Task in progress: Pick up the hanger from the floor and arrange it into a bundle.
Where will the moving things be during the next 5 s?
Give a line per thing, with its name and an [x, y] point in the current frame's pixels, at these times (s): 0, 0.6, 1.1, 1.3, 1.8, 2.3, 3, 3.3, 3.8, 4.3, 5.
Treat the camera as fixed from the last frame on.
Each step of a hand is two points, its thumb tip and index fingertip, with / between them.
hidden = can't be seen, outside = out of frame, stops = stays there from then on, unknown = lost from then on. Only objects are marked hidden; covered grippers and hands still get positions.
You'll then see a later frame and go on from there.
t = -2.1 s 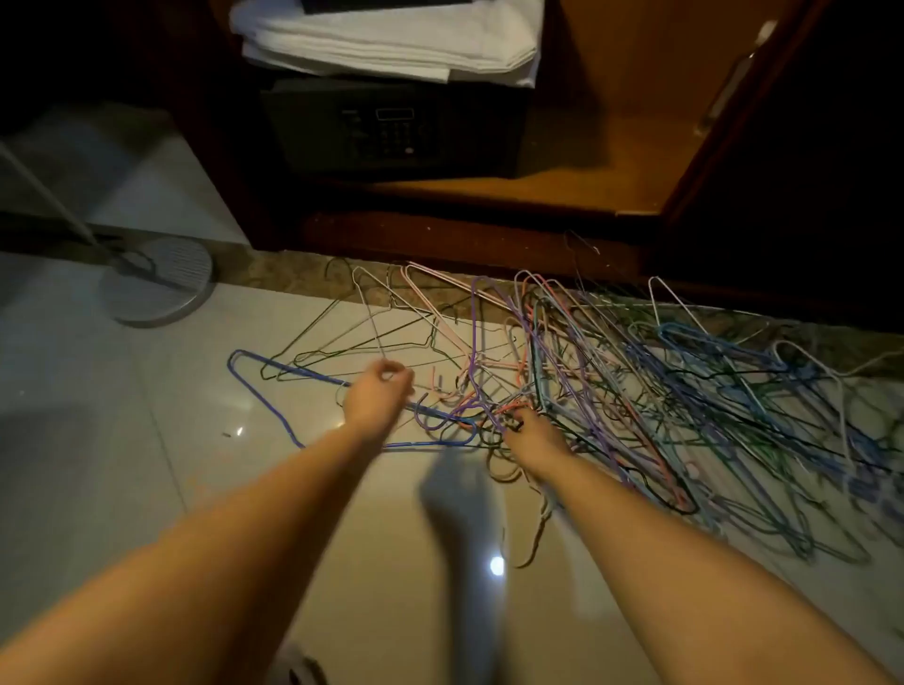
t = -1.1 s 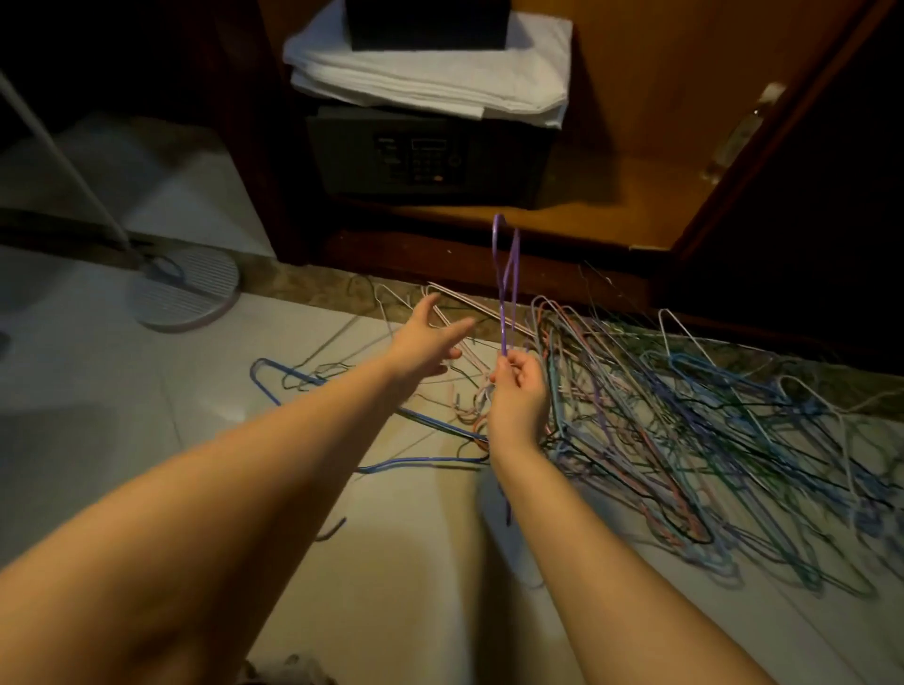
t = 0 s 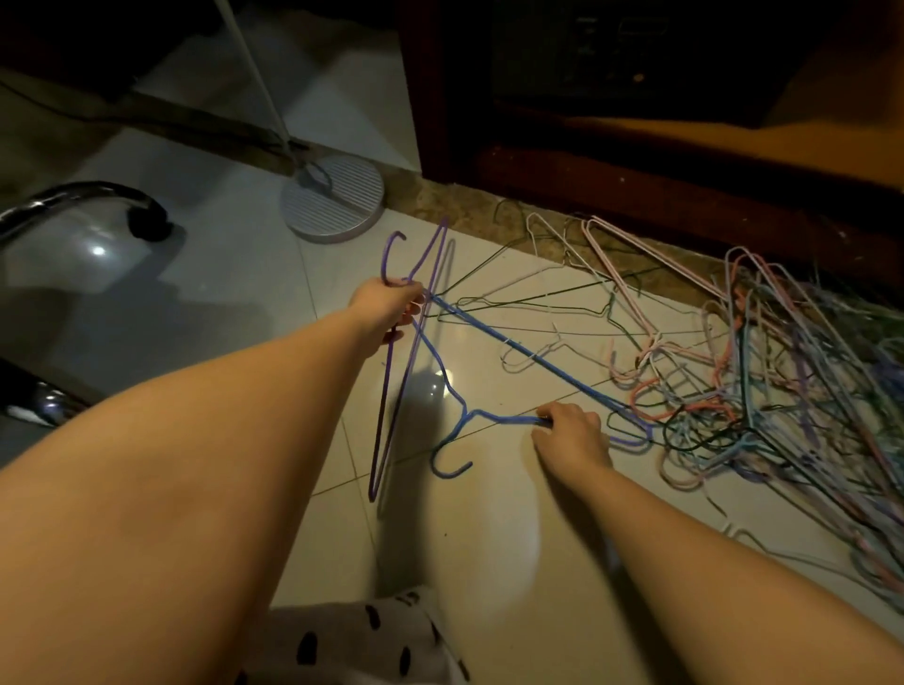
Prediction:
purple hanger: [403, 353] [373, 312] [545, 260] [699, 280] [684, 349] [721, 346] [622, 343] [748, 437] [723, 447] [655, 408] [628, 379]
blue hanger: [508, 388] [523, 373] [716, 253] [868, 248] [834, 336] [871, 349] [899, 372] [849, 465] [790, 467] [728, 428] [710, 404]
left hand: [421, 285]/[426, 299] [359, 229]/[378, 252] [570, 141]/[582, 158] [745, 171]/[738, 184] [806, 257]/[803, 227] [798, 325]/[836, 319] [681, 256]/[690, 261] [769, 342]/[784, 348] [747, 377]/[780, 360] [703, 367]/[729, 366] [671, 303]/[690, 303]
right hand: [538, 424]/[538, 407] [566, 412]/[563, 421] [668, 287]/[661, 295] [750, 276]/[745, 277] [740, 321]/[731, 324] [825, 308]/[826, 292] [807, 347]/[784, 360] [802, 360]/[774, 365] [757, 372]/[738, 352] [757, 457]/[766, 444] [807, 447]/[794, 441]

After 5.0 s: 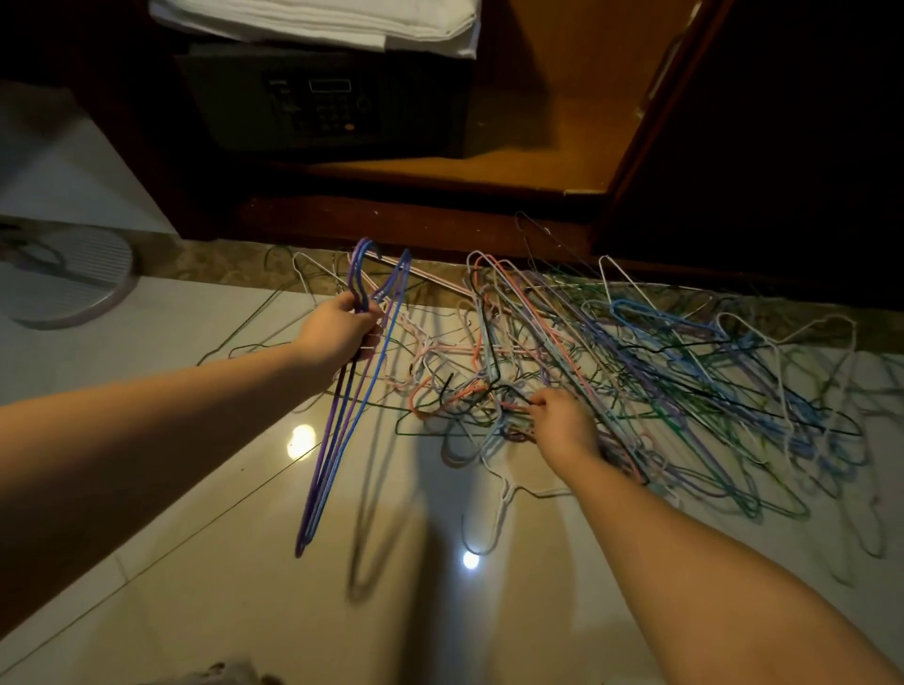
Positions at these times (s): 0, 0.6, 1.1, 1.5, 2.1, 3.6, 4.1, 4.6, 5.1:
purple hanger: [346, 388] [426, 380] [433, 378] [418, 399] [387, 419] [430, 385] [436, 409] [431, 409] [376, 403]
blue hanger: [360, 393] [435, 380] [439, 378] [430, 398] [397, 419] [442, 385] [446, 409] [444, 409] [381, 403]
black hanger: [544, 395] [493, 347] [438, 369] [437, 398] [402, 427] [452, 401] [453, 411] [450, 419] [383, 405]
light teal hanger: [501, 367] [501, 367] [501, 367] [501, 367] [521, 391] [482, 355] [475, 378] [468, 401] [392, 403]
left hand: [374, 312]/[385, 310] [430, 306]/[438, 290] [432, 311]/[434, 282] [435, 316]/[433, 288] [418, 336]/[427, 328] [464, 328]/[466, 314] [464, 333]/[474, 297] [463, 331]/[464, 291] [403, 336]/[407, 312]
right hand: [537, 401]/[533, 399] [496, 326]/[493, 324] [446, 344]/[440, 349] [432, 353]/[424, 352] [538, 417]/[534, 404] [482, 347]/[479, 346] [468, 344]/[465, 341] [458, 350]/[449, 348] [511, 392]/[516, 372]

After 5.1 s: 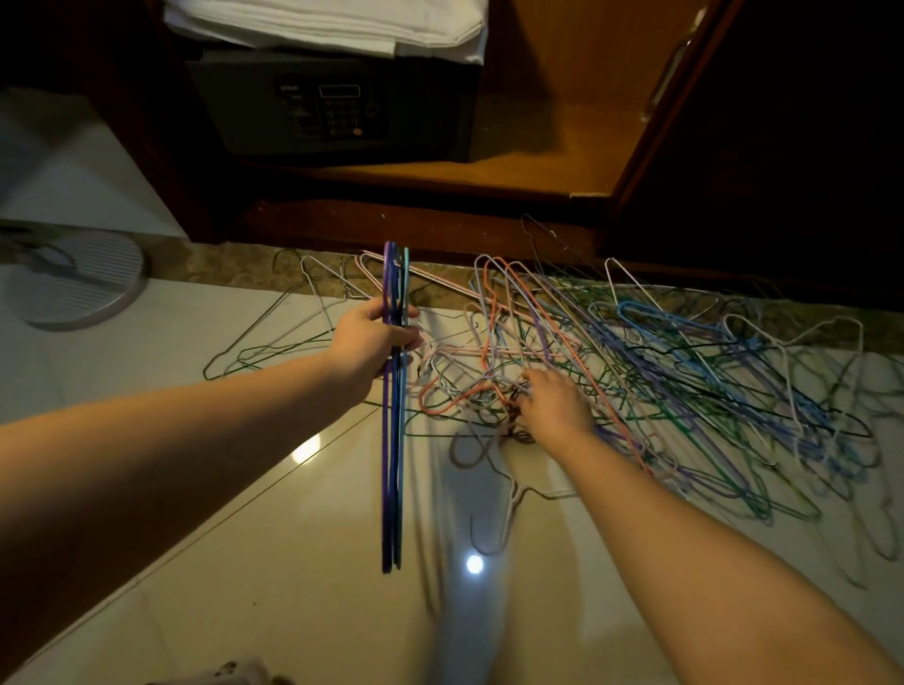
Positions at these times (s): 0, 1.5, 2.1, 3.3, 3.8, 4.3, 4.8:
purple hanger: [387, 403] [411, 350] [403, 360] [380, 391] [374, 372] [382, 354] [374, 359]
blue hanger: [393, 403] [421, 349] [415, 359] [386, 390] [380, 371] [389, 354] [385, 357]
black hanger: [397, 403] [429, 356] [424, 358] [391, 390] [384, 371] [394, 353] [392, 356]
light teal hanger: [403, 403] [434, 354] [432, 371] [396, 397] [389, 378] [396, 367] [398, 362]
pale lavender hanger: [558, 388] [451, 317] [439, 342] [402, 390] [393, 370] [409, 358] [403, 350]
coral orange hanger: [544, 360] hidden hidden [546, 383] [541, 344] [422, 300] [440, 338]
left hand: [414, 336]/[418, 311] [442, 245]/[443, 234] [438, 267]/[424, 231] [411, 310]/[412, 299] [396, 289]/[397, 276] [406, 280]/[407, 262] [398, 282]/[396, 260]
right hand: [520, 392]/[524, 373] [449, 305]/[438, 306] [433, 318]/[417, 319] [521, 421]/[523, 428] [554, 352]/[547, 351] [452, 310]/[441, 307] [464, 325]/[457, 318]

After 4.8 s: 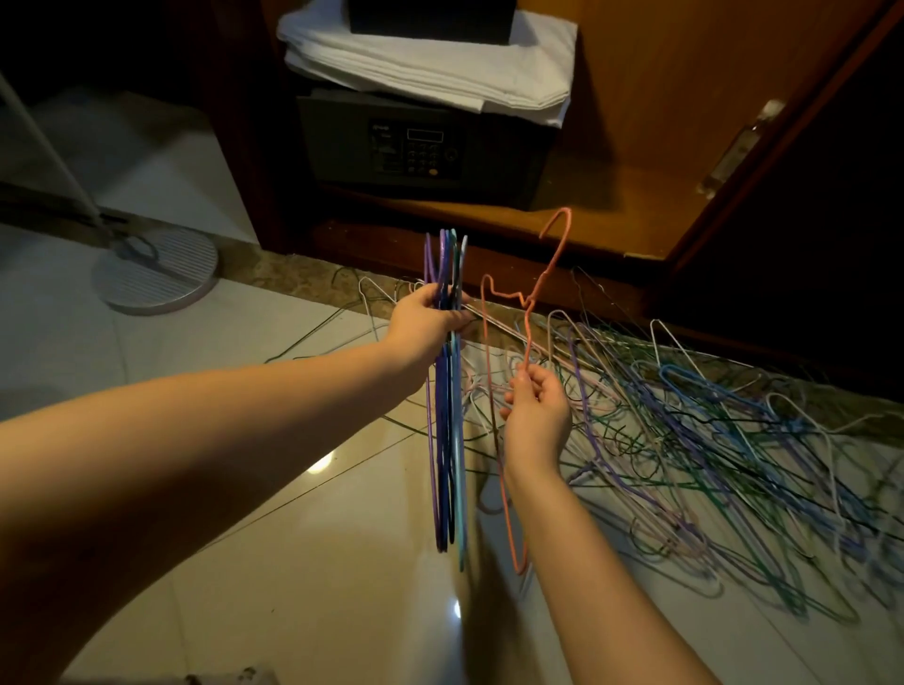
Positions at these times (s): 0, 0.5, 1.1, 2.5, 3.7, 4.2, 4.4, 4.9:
purple hanger: [434, 388] [443, 376] [442, 397] [440, 417] [451, 390] [459, 404] [473, 407] [433, 418]
blue hanger: [444, 388] [449, 376] [453, 397] [446, 418] [462, 390] [469, 405] [481, 408] [439, 419]
black hanger: [451, 388] [453, 376] [460, 397] [450, 419] [469, 390] [474, 406] [486, 409] [443, 420]
light teal hanger: [459, 395] [458, 383] [467, 405] [454, 426] [476, 391] [481, 407] [491, 410] [447, 421]
pale lavender hanger: [463, 384] [464, 376] [470, 391] [459, 420] [479, 384] [485, 405] [496, 407] [451, 417]
coral orange hanger: [511, 381] [479, 383] [475, 398] [465, 420] [482, 369] [491, 406] [500, 408] [456, 418]
thin grey hanger: [600, 431] [600, 431] [600, 431] [611, 431] [494, 384] [501, 404] [513, 410] [473, 419]
left hand: [466, 320]/[469, 300] [475, 310]/[469, 289] [479, 333]/[479, 305] [481, 358]/[481, 334] [487, 316]/[483, 289] [502, 337]/[506, 315] [517, 346]/[517, 318] [483, 356]/[484, 333]
right hand: [522, 369]/[515, 361] [477, 374]/[466, 369] [469, 385]/[461, 379] [617, 434]/[611, 435] [492, 371]/[482, 370] [489, 393]/[490, 395] [499, 402]/[498, 396] [555, 499]/[554, 480]

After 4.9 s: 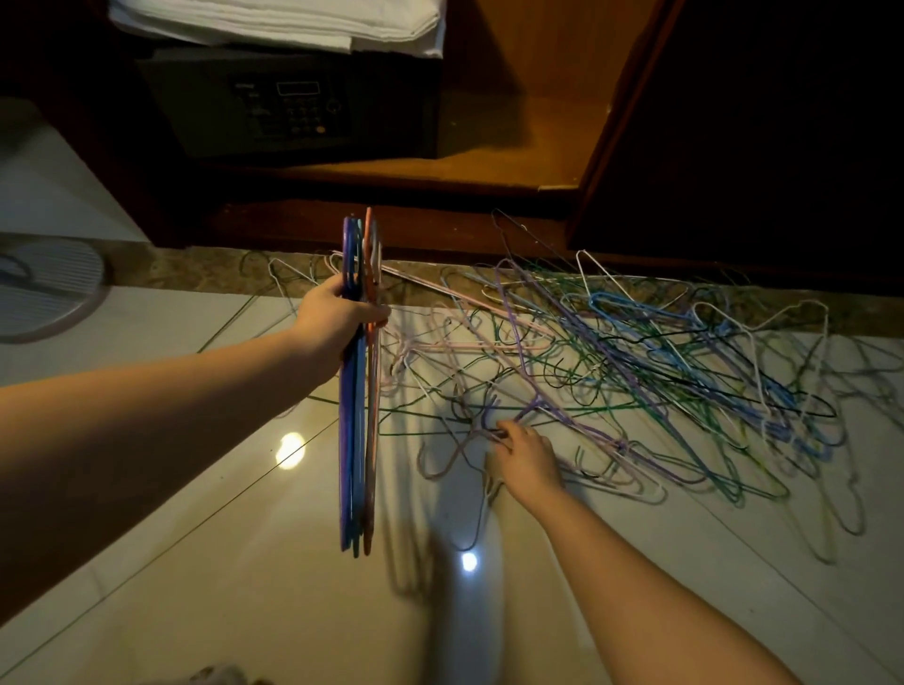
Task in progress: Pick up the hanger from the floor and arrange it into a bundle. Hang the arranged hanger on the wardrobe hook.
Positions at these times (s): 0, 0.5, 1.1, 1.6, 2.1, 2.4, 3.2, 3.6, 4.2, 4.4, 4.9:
purple hanger: [345, 388] [332, 384] [323, 397] [332, 382] [360, 391] [379, 388] [346, 298] [257, 290] outside hidden hidden
blue hanger: [352, 388] [340, 383] [332, 396] [341, 382] [373, 390] [393, 386] [357, 294] [269, 289] outside hidden hidden
black hanger: [356, 388] [345, 383] [338, 396] [347, 381] [380, 389] [400, 385] [365, 292] [281, 294] outside hidden hidden
light teal hanger: [360, 388] [350, 383] [344, 395] [353, 381] [387, 395] [408, 391] [373, 289] [290, 288] outside hidden hidden
pale lavender hanger: [364, 384] [354, 380] [348, 392] [357, 378] [390, 383] [411, 378] hidden hidden hidden hidden hidden
coral orange hanger: [370, 384] [360, 380] [354, 388] [362, 373] [396, 379] [417, 374] [373, 271] [284, 275] outside hidden hidden
thin grey hanger: [376, 381] [357, 380] [348, 390] [357, 374] hidden hidden hidden hidden hidden hidden hidden
pale pink hanger: [508, 417] [478, 435] [471, 439] [459, 382] [326, 353] [293, 356] [176, 239] [175, 239] hidden hidden hidden
left hand: [386, 315]/[384, 290] [370, 312]/[366, 285] [364, 315]/[360, 294] [370, 304]/[365, 279] [400, 311]/[397, 278] [418, 304]/[409, 271] [355, 197]/[337, 181] [265, 236]/[258, 230] outside unknown
right hand: [499, 444]/[499, 426] [472, 461]/[473, 459] [495, 468]/[483, 467] [501, 378]/[495, 374] [428, 323]/[421, 315] [424, 308]/[419, 302] [342, 318]/[363, 213] [300, 313]/[299, 277] outside unknown

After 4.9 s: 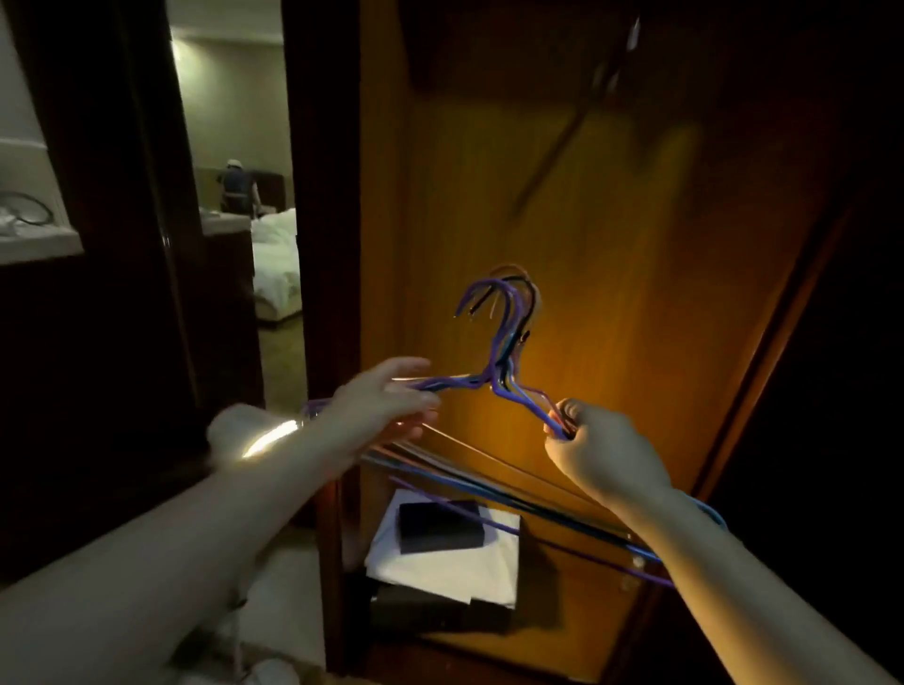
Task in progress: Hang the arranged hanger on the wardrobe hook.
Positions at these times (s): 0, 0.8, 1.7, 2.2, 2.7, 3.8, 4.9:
purple hanger: [494, 431] [553, 332] [624, 159] [599, 140] [591, 155] [595, 146] [616, 181]
blue hanger: [499, 427] [558, 328] [627, 157] [600, 138] [592, 153] [595, 144] [616, 181]
black hanger: [504, 427] [563, 336] [629, 159] hidden hidden hidden hidden
light teal hanger: [501, 424] [558, 331] [627, 158] hidden hidden hidden hidden
coral orange hanger: [508, 421] [569, 327] [631, 157] hidden hidden hidden hidden
left hand: [436, 400]/[436, 363] [432, 323]/[457, 257] [533, 142]/[536, 137] unknown
right hand: [545, 430]/[544, 413] [596, 357]/[582, 342] [663, 170]/[659, 175] [638, 129]/[635, 126] [623, 144]/[626, 146] [577, 153]/[595, 120] [631, 384]/[620, 394]

